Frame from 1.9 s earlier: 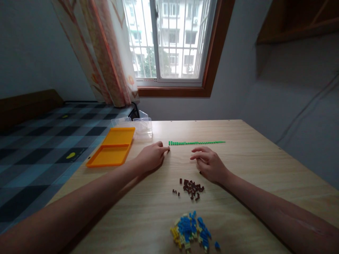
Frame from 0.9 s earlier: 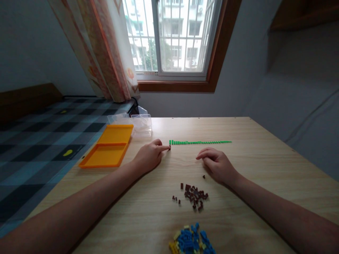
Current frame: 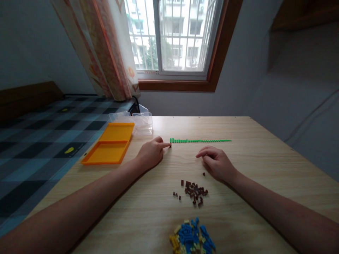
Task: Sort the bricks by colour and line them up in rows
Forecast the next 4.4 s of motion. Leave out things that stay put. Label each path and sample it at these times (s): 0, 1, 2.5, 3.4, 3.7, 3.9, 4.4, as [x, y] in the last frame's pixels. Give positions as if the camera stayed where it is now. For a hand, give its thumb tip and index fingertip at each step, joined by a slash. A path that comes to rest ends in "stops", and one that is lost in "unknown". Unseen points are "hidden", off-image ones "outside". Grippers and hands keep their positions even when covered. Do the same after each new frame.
small brown brick: [182, 183] [182, 183] [180, 165] hidden hidden hidden hidden
small brown brick: [188, 184] [188, 183] [189, 167] [185, 162] stops
small brown brick: hidden hidden hidden [195, 187] [196, 182] [197, 177] [197, 177]
left hand: [162, 149]/[171, 146] [167, 156]/[176, 158] [175, 168]/[181, 169] [175, 166]/[186, 164] stops
right hand: [205, 157]/[197, 159] [198, 179]/[185, 181] [197, 167]/[190, 168] [205, 184]/[196, 190] [205, 181]/[197, 186] [205, 174]/[198, 179] [198, 178]/[198, 179]

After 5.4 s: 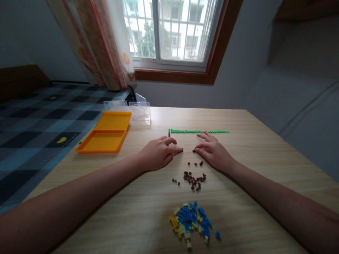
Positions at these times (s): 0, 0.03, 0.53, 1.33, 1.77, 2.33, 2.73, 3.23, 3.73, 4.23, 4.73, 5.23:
small brown brick: hidden hidden hidden [177, 153] [177, 153] [177, 153] [177, 153] [177, 153] [177, 153] [177, 153] [176, 145] [176, 138]
small brown brick: [194, 151] [193, 151] [192, 151] [191, 151] [176, 140] [172, 136] stops
left hand: [173, 153]/[183, 152] [173, 153]/[183, 152] [173, 154]/[183, 153] [168, 151]/[165, 155] stops
right hand: [196, 149]/[194, 150] [196, 149]/[194, 150] [195, 152]/[193, 152] [195, 151]/[191, 152] [180, 140]/[176, 141] [176, 137]/[173, 138] [175, 138]/[171, 138] [175, 138]/[171, 138] [175, 138]/[171, 138] [178, 150]/[178, 154] [179, 143]/[178, 146] [178, 140]/[176, 141]

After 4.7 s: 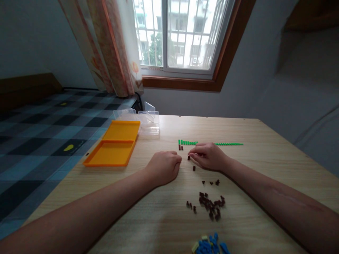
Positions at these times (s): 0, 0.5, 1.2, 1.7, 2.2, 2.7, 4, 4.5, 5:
small brown brick: [189, 158] [187, 150] stops
small brown brick: [194, 169] [194, 169] [194, 169] [194, 169] [194, 169] [194, 169] [194, 169] [189, 153] [187, 149]
right hand: [192, 156]/[190, 158] [190, 151]/[187, 152] [189, 150]/[184, 150] [188, 148]/[184, 149] [187, 149]/[184, 149] [187, 149]/[183, 150] [196, 172]/[195, 170] [191, 154]/[188, 154] [191, 150]/[188, 151]

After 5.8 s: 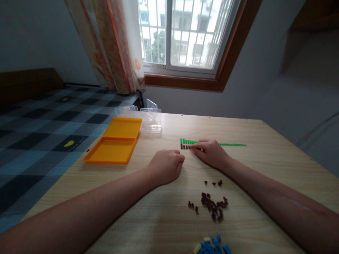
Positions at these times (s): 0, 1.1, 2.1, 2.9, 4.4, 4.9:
small brown brick: hidden [205, 194] [198, 182] [195, 173] [191, 168] [192, 168]
small brown brick: hidden hidden hidden [204, 198] [200, 168] [195, 161]
left hand: [180, 163]/[178, 168] [200, 194]/[206, 195] [197, 181]/[197, 183] [194, 173]/[193, 172] [189, 168]/[190, 169] [188, 166]/[187, 167]
right hand: [193, 149]/[189, 150] [216, 186]/[220, 173] [217, 186]/[220, 171] [207, 199]/[214, 187] [202, 168]/[200, 170] [197, 161]/[195, 162]

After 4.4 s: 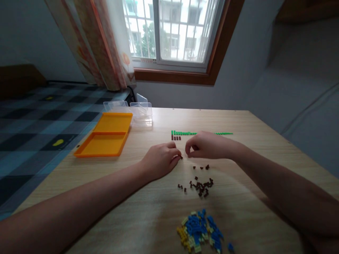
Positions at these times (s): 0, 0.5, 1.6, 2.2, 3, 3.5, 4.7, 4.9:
left hand: [179, 157]/[180, 158] [178, 156]/[178, 157] [179, 158]/[182, 157] [182, 168]/[182, 172] [184, 178]/[186, 183] [185, 178]/[197, 180] [187, 177]/[195, 176] [188, 177]/[193, 176]
right hand: [191, 156]/[189, 158] [186, 151]/[185, 152] [189, 157]/[189, 156] [208, 164]/[202, 162] [210, 165]/[207, 170] [219, 174]/[216, 180] [223, 185]/[221, 189] [224, 183]/[222, 186]

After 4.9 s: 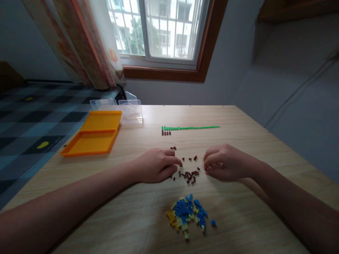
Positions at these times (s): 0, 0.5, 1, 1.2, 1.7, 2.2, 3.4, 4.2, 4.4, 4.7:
tiny brown brick: hidden hidden hidden hidden hidden hidden [190, 171] [195, 156] [200, 152] [197, 151]
left hand: [176, 169]/[182, 168] [175, 164]/[174, 168] [174, 162]/[174, 165] [174, 162]/[174, 165] [175, 171]/[182, 170] [175, 178]/[184, 177] [180, 188]/[189, 181] [184, 183]/[190, 181] [185, 182]/[188, 182] [184, 177]/[186, 180]
right hand: [210, 172]/[208, 174] [208, 165]/[206, 168] [208, 160]/[205, 163] [205, 159]/[202, 163] [201, 175]/[195, 177] [198, 179]/[192, 179] [196, 175]/[190, 174] [197, 157]/[195, 159] [202, 152]/[199, 154] [199, 152]/[196, 154]

